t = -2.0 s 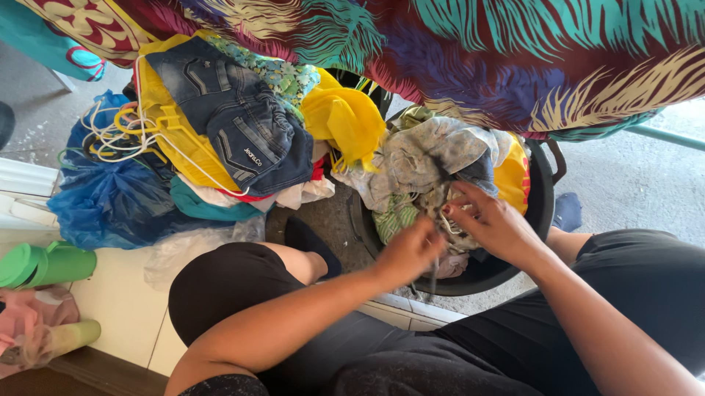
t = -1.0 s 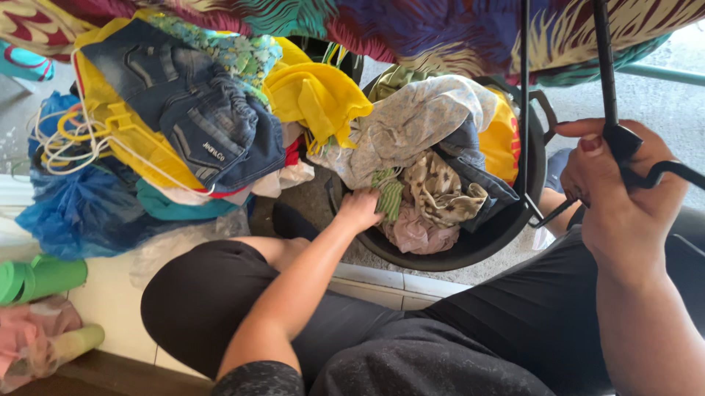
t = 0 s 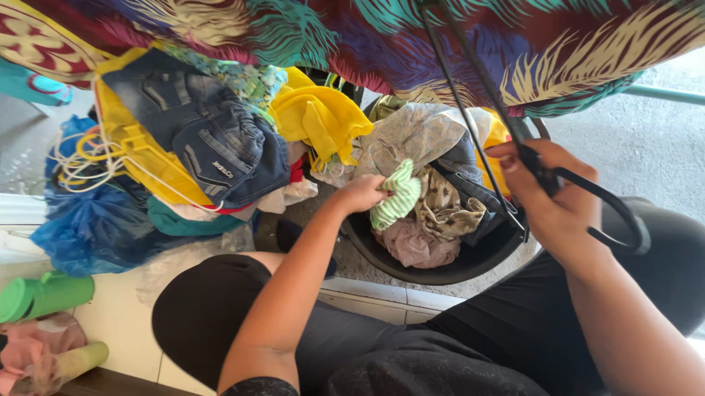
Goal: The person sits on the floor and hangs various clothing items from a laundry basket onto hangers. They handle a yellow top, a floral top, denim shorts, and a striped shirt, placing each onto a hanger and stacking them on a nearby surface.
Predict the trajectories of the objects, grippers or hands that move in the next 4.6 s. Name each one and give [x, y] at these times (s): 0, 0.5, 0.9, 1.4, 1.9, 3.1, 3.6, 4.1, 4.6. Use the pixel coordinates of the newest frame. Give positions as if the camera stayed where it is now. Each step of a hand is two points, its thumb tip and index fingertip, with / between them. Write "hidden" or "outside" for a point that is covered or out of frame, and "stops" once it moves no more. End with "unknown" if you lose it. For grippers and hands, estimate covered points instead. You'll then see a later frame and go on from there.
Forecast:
black plastic hanger: [501, 137] [457, 148] [449, 157] [444, 151] [435, 146] [419, 183] [466, 148] [509, 112] [493, 153]
green and white striped tank top: [397, 196] [406, 181] [411, 235] [411, 235] [423, 224] [398, 241] [375, 191] [398, 174] [395, 188]
left hand: [391, 194]/[390, 187] [341, 142]/[363, 155] [369, 148]/[391, 156] [398, 186]/[393, 164] [424, 214]/[412, 193] [411, 212]/[415, 209] [264, 144]/[271, 139] [298, 140]/[283, 128] [317, 136]/[314, 130]
right hand: [506, 162]/[496, 155] [467, 164]/[458, 158] [460, 164]/[450, 160] [459, 159]/[457, 154] [457, 163]/[452, 154] [419, 199]/[422, 185] [447, 159]/[446, 150] [521, 124]/[525, 113] [524, 161]/[516, 144]

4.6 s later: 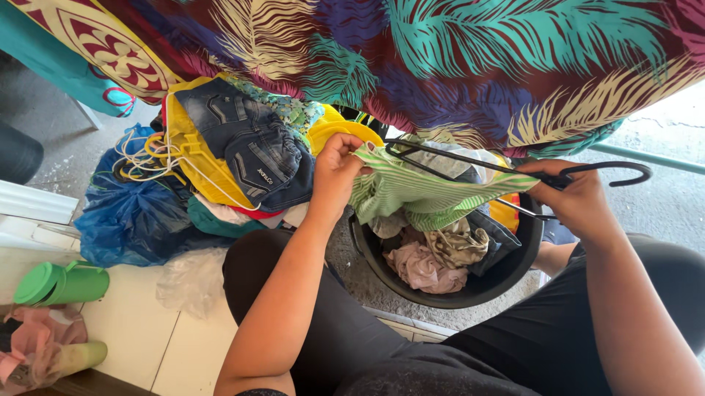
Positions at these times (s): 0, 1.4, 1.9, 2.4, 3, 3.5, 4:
black plastic hanger: [501, 178] [495, 184] [499, 190] [479, 129] [467, 115] [461, 114] [457, 103]
green and white striped tank top: [424, 192] [429, 199] [431, 200] [443, 186] [445, 187] [454, 181] [455, 176]
left hand: [364, 152]/[362, 148] [377, 176]/[384, 155] [402, 195]/[405, 192] [372, 164]/[378, 183] [339, 163]/[348, 184] [326, 153]/[335, 177] [321, 146]/[328, 172]
right hand: [525, 185]/[520, 172] [508, 186]/[503, 183] [501, 194]/[499, 192] [539, 143]/[562, 126] [566, 144]/[554, 144] [606, 133]/[591, 124] [629, 125]/[616, 114]

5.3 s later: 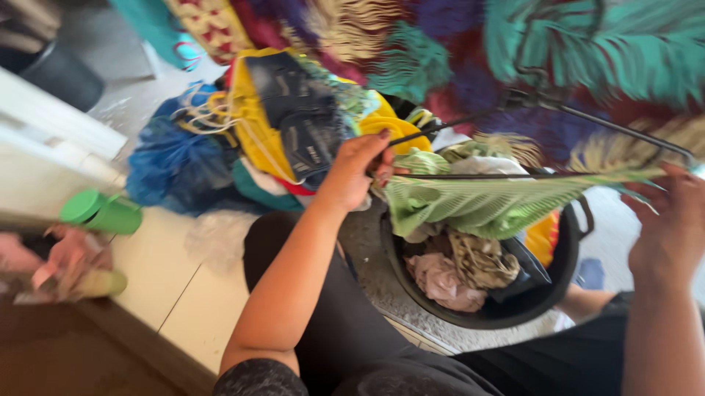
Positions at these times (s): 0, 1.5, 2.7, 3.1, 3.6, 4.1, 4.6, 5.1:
black plastic hanger: [529, 126] [484, 146] [609, 75] [528, 152] [433, 172] [393, 183] [422, 181] [393, 168]
green and white striped tank top: [479, 201] [448, 208] [523, 149] [455, 159] [419, 202] [418, 192] [419, 214] [420, 202]
left hand: [380, 136]/[385, 160] [348, 132]/[359, 145] [430, 197]/[434, 185] [405, 168]/[416, 165] [420, 179]/[416, 164] [438, 200]/[426, 173] [430, 187]/[431, 167] [408, 173]/[420, 173]
right hand: [679, 188]/[668, 182] [606, 207]/[571, 222] [700, 206]/[687, 199] [557, 209]/[546, 202] [468, 246]/[458, 241] [449, 263]/[438, 244] [449, 247]/[441, 234] [443, 257]/[438, 219]

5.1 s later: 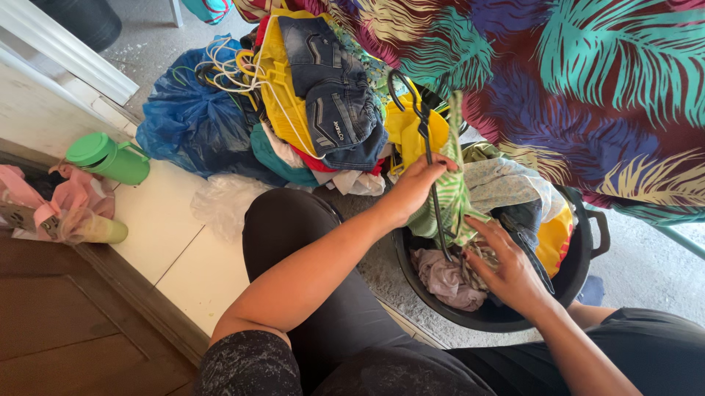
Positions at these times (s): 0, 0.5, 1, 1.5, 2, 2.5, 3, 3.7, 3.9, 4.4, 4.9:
black plastic hanger: [430, 160] [442, 151] [458, 145] [404, 69] [397, 17] [319, 60] [319, 60] [299, 78] stops
green and white striped tank top: [446, 198] [451, 193] [463, 202] [422, 137] [402, 126] [371, 113] [378, 106] [376, 112] stops
left hand: [440, 167]/[451, 169] [438, 159]/[447, 167] [447, 166]/[451, 180] [400, 105]/[404, 118] [390, 19]/[410, 15] [322, 68]/[330, 75] [310, 56]/[319, 62] [395, 106]/[392, 88] [423, 144]/[421, 134] [441, 192]/[451, 160] [429, 184]/[447, 175]
right hand: [467, 258]/[468, 218] [460, 262]/[487, 203] [456, 269]/[460, 264] [460, 260]/[455, 244] [460, 258]/[454, 245] [457, 253]/[452, 242] [458, 252]/[453, 239] [512, 216]/[507, 193] [546, 193]/[546, 163] [577, 176]/[606, 131] [562, 183]/[589, 138]

